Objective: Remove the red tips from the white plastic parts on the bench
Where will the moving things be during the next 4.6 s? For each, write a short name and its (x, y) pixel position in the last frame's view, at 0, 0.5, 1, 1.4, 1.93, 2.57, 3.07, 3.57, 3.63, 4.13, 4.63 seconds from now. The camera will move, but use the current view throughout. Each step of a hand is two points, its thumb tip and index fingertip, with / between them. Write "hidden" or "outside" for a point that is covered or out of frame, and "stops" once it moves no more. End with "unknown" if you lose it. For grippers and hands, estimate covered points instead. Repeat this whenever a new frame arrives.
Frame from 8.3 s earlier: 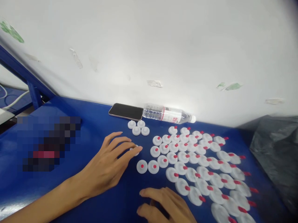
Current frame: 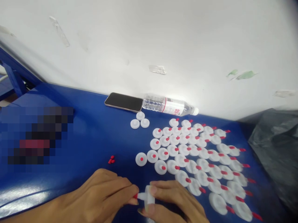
white plastic nozzle cap: hidden hidden (144, 177) (140, 170) (141, 162) stops
white plastic nozzle cap: (135, 124) (135, 124) (135, 124) (135, 124) (135, 124) (131, 129) (127, 140) (147, 204) (145, 204) (142, 212) (142, 213)

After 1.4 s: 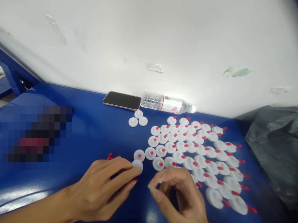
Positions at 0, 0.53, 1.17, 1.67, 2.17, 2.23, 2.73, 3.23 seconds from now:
white plastic nozzle cap: (137, 166) (138, 159) stops
white plastic nozzle cap: (133, 122) (133, 122) (128, 126) (124, 137) (143, 199) (142, 198) (138, 205) (138, 207)
right hand: (154, 192)/(160, 182) (152, 190)/(158, 187) (151, 196)/(151, 198) (144, 195)/(135, 173) (131, 215)/(135, 191) (130, 216)/(136, 195) (134, 218)/(137, 193) (132, 219)/(136, 193)

